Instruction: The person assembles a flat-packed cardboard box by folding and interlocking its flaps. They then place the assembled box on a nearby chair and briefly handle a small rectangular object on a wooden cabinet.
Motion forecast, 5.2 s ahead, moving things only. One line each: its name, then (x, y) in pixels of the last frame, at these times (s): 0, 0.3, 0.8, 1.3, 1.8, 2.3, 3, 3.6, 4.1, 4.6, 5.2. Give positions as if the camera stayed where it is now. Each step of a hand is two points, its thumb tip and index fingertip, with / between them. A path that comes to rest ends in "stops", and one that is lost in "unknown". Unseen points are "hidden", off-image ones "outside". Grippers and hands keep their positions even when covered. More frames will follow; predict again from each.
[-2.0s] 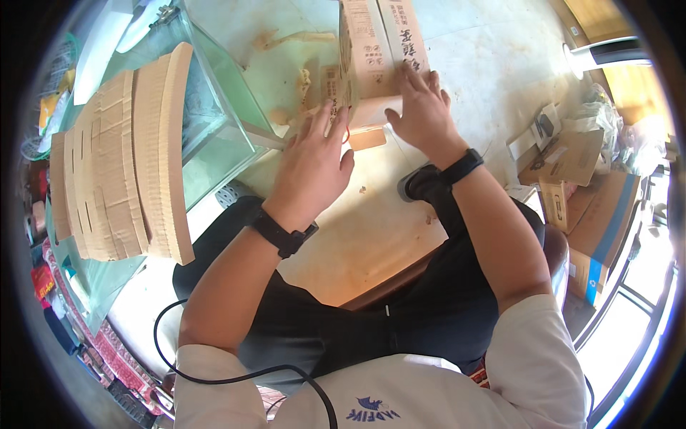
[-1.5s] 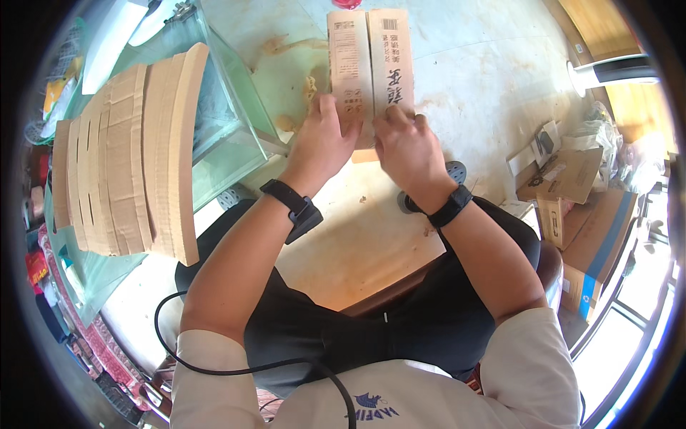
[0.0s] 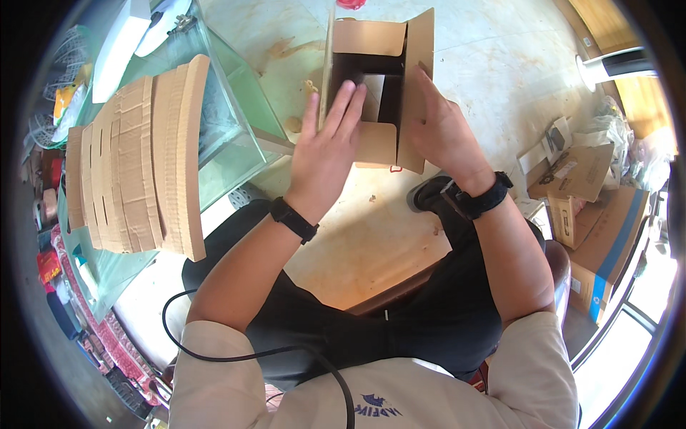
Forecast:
printed quail-egg carton with red handle: (378, 94) (374, 97) (392, 105) (387, 135) (392, 170) (385, 177) (387, 143) (389, 149) (376, 146) (387, 148) (394, 154)
left hand: (339, 137)/(362, 103) (340, 159)/(353, 119) (347, 156)/(355, 148) (364, 184)/(363, 186) (360, 227)/(359, 228) (356, 225)/(348, 232) (307, 171)/(310, 168) (307, 159)/(302, 152) (302, 157)/(312, 147) (333, 145)/(354, 120) (340, 133)/(349, 126)
right hand: (419, 120)/(422, 69) (410, 125)/(416, 79) (433, 127)/(443, 79) (456, 123)/(466, 91) (428, 147)/(441, 126) (458, 116)/(450, 100) (485, 103)/(468, 83) (456, 128)/(466, 122) (437, 149)/(447, 98) (424, 127)/(428, 108) (418, 131)/(414, 125)

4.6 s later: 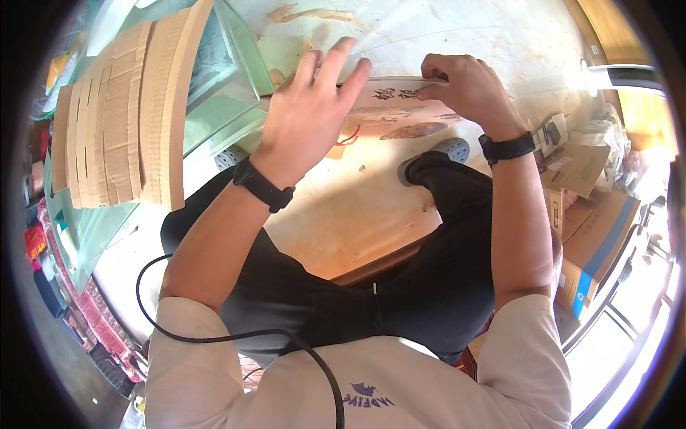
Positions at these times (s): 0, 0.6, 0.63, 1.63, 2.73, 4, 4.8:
printed quail-egg carton with red handle: (386, 109) (390, 116) (389, 114) outside (403, 4) (444, 60) (598, 235)
left hand: (329, 101)/(354, 76) (338, 90)/(348, 84) (341, 87)/(352, 79) (336, 19)/(317, 12) (297, 61)/(264, 12) (242, 37)/(228, 10) (644, 198)/(647, 166)
right hand: (425, 94)/(431, 76) (418, 98)/(415, 91) (423, 94)/(418, 90) (554, 54)/(554, 49) (526, 45)/(540, 34) (585, 54)/(588, 55) unknown

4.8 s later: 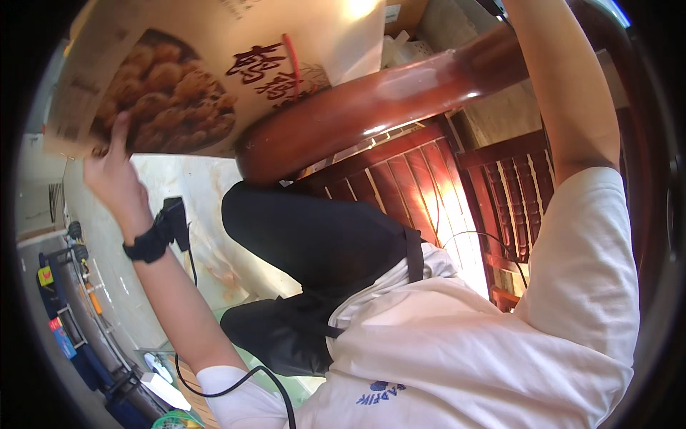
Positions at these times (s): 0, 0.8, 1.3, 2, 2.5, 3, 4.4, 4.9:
printed quail-egg carton with red handle: (220, 75) (307, 57) (317, 59) (269, 59) (303, 66) (350, 63) (293, 65) (293, 65)
left hand: (123, 116)/(112, 120) (206, 105)/(205, 98) (228, 138)/(225, 130) (233, 137)/(234, 127) (226, 125)/(226, 119) (272, 115)/(280, 95) (250, 388)/(224, 403) (241, 385)/(221, 401)

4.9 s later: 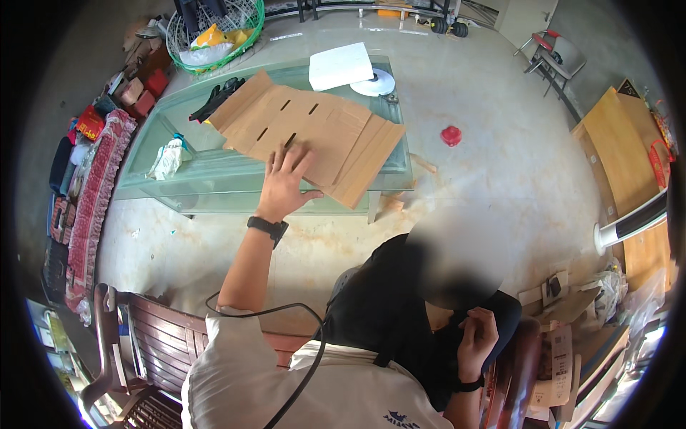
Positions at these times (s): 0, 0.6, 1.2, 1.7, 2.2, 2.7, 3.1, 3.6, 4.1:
large brown cardboard sheet with handle cutouts: (367, 159) (365, 157) (382, 165) (352, 44) (475, 195) (509, 242) (508, 225) (507, 282) (511, 280)
creased cardboard insert with narrow slots: (300, 127) (302, 129) (314, 142) hidden hidden hidden hidden hidden hidden
left hand: (319, 190)/(311, 153) (303, 185)/(298, 140) (311, 191)/(318, 163) (242, 130)/(239, 110) (320, 151)/(335, 136) (390, 222)/(384, 197) (406, 251)/(412, 232) (411, 244)/(411, 224) (414, 251)/(420, 233)
right hand: (473, 319)/(471, 316) (471, 320)/(469, 316) (460, 320)/(458, 319) (449, 326)/(447, 324) (479, 310)/(502, 279) (461, 374)/(491, 296) (458, 272)/(518, 252) (462, 291)/(503, 274) (490, 294)/(516, 272)

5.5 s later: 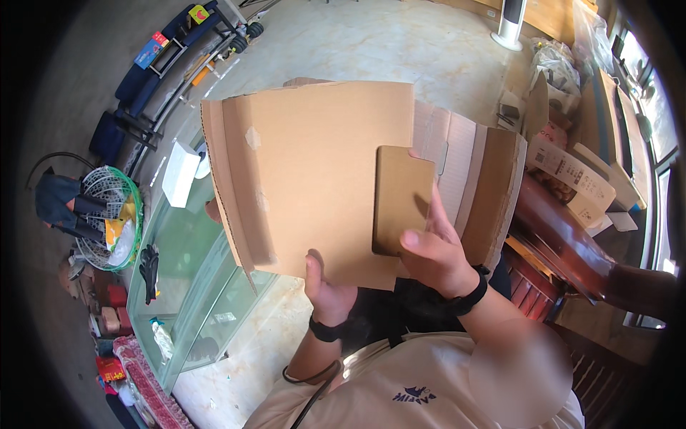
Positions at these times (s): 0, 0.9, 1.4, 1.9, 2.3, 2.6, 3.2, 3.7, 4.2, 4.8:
large brown cardboard sheet with handle cutouts: (348, 182) (325, 185) (401, 250) (407, 271) (421, 263) (425, 270) (502, 179) (423, 125) (370, 138) (359, 171)
creased cardboard insert with narrow slots: (472, 177) (409, 199) (364, 215) (346, 213) (333, 222) (344, 222) (330, 194) (164, 239) (192, 254) (192, 254)
left hand: (304, 257)/(322, 226) (288, 266)/(282, 241) (346, 267)/(343, 235) (336, 258)/(336, 234) (360, 252)/(363, 239) (359, 251)/(361, 239) (297, 228)/(293, 222) (187, 278)/(174, 280) (282, 228)/(251, 211) (306, 257)/(289, 223)
right hand: (400, 237)/(400, 158) (439, 191)/(491, 111) (486, 218)/(491, 109) (459, 259)/(460, 196) (445, 246)/(429, 233) (439, 262)/(439, 248) (584, 204)/(588, 202) (539, 207)/(553, 198) (531, 236)/(547, 218) (462, 253)/(491, 220)

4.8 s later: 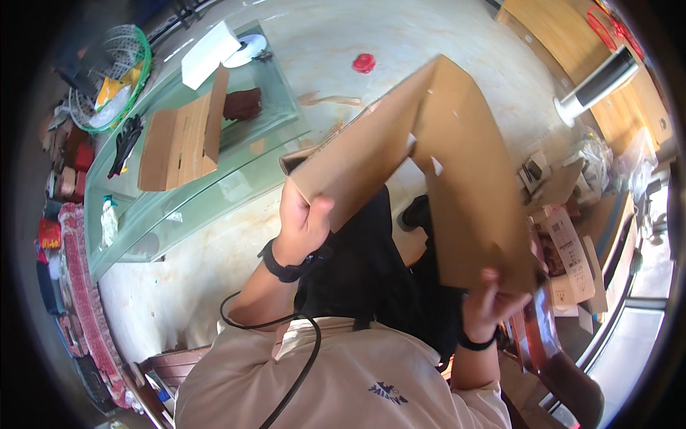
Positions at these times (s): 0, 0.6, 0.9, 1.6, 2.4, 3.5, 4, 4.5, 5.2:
large brown cardboard sheet with handle cutouts: (434, 145) (409, 160) (403, 139) (371, 196) (384, 233) (385, 212) (385, 220) (382, 226) (397, 226)
left hand: (330, 201)/(322, 155) (406, 278)/(396, 204) (363, 224)/(335, 185) (274, 195)/(259, 156) (317, 201)/(285, 153) (335, 167)/(325, 142) (330, 168)/(334, 164) (320, 170)/(313, 154) (351, 201)/(350, 196)
right hand: (482, 274)/(512, 257) (396, 260)/(406, 235) (398, 240)/(399, 218) (429, 271)/(458, 177) (455, 295)/(437, 269) (428, 302)/(422, 271) (434, 299)/(438, 269) (412, 299)/(451, 226) (415, 275)/(466, 213)

